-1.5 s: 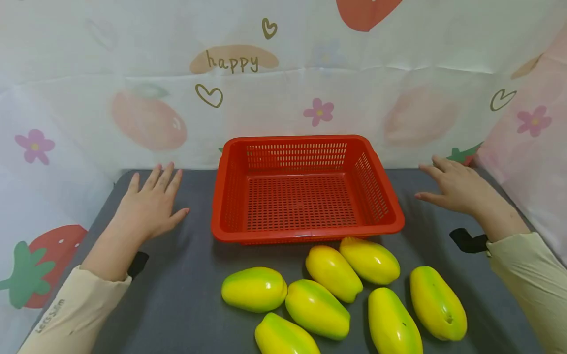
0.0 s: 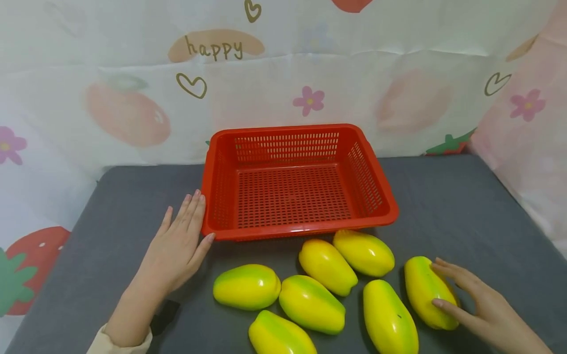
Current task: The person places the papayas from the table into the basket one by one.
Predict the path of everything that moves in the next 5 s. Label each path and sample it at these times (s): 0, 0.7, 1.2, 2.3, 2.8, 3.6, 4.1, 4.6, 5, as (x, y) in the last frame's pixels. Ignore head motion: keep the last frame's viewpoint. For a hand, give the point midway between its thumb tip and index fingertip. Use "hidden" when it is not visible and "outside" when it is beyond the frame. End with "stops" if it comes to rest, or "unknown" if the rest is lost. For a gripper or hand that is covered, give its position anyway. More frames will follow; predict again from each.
yellow-green papaya: (431, 292) (430, 290) (432, 285) (437, 240) (416, 223) (368, 202) (343, 193) (311, 187) (290, 178)
right hand: (414, 275) (410, 277) (412, 272) (422, 235) (405, 223) (362, 206) (338, 196) (306, 186) (286, 178)

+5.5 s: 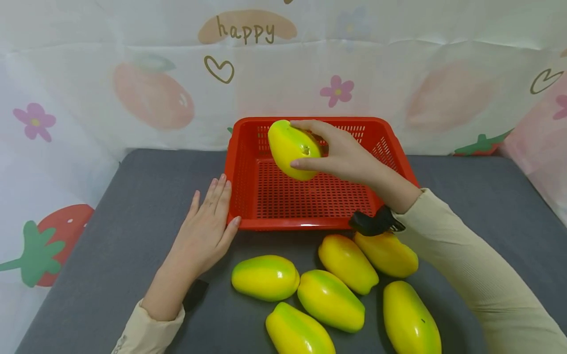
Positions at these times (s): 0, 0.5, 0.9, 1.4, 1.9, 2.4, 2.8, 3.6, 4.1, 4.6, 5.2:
yellow-green papaya: (294, 150) (283, 135) (272, 144) (264, 160) (266, 167) stops
right hand: (288, 147) (276, 130) (265, 138) (256, 152) (259, 161) (265, 160) (271, 156) (300, 144) (324, 158) (351, 187) (376, 227)

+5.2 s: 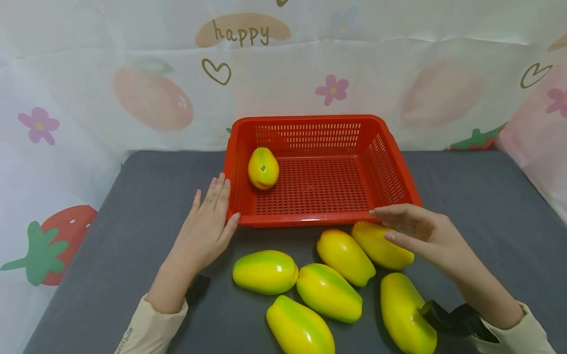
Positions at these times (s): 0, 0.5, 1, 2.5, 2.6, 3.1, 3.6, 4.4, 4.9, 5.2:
yellow-green papaya: (408, 314) (408, 314) (408, 314) (409, 308) (409, 308) (417, 305) (419, 304) stops
right hand: (372, 221) (401, 256) (400, 271) (395, 276) (395, 277) (398, 282) (401, 287) stops

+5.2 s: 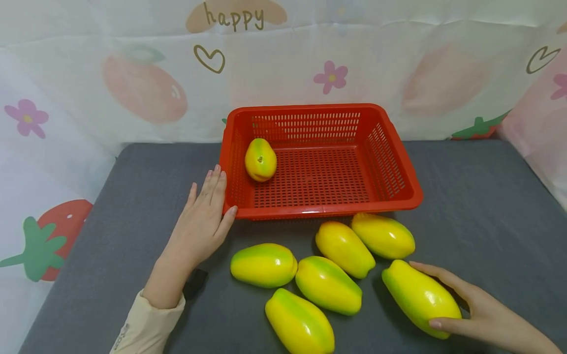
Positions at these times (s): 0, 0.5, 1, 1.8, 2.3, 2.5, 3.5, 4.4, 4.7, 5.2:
yellow-green papaya: (421, 299) (417, 299) (412, 292) (397, 254) (379, 224) (373, 214) (334, 164) (308, 138) (302, 130) (295, 132)
right hand: (404, 279) (402, 279) (398, 272) (386, 240) (371, 210) (363, 201) (325, 154) (300, 131) (293, 123) (285, 125)

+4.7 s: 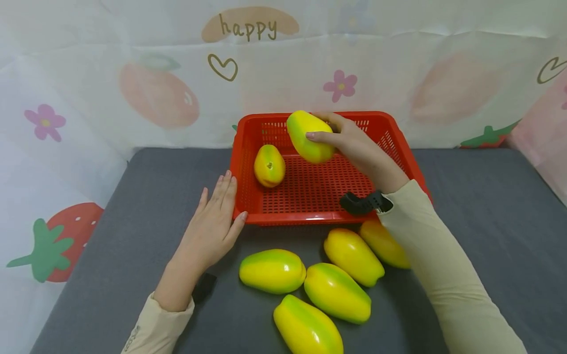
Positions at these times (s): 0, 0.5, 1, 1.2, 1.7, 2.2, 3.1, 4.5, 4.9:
yellow-green papaya: (311, 137) (304, 138) (301, 147) (301, 152) (302, 161) stops
right hand: (302, 129) (295, 132) (291, 141) (290, 146) (292, 155) (295, 158) (296, 155) (313, 149) (328, 154)

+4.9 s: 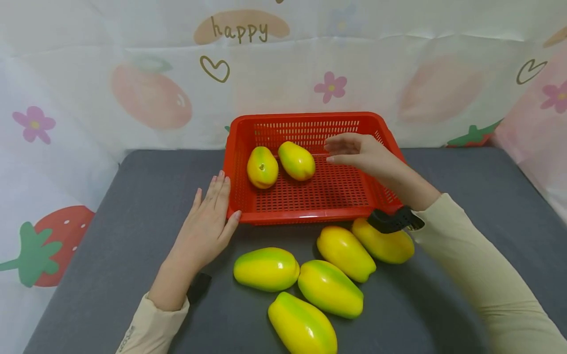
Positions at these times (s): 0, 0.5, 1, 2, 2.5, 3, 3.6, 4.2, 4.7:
right hand: (320, 153) (342, 170) (366, 189) (403, 224) (411, 225) (400, 225) (384, 225) (378, 226) (377, 227)

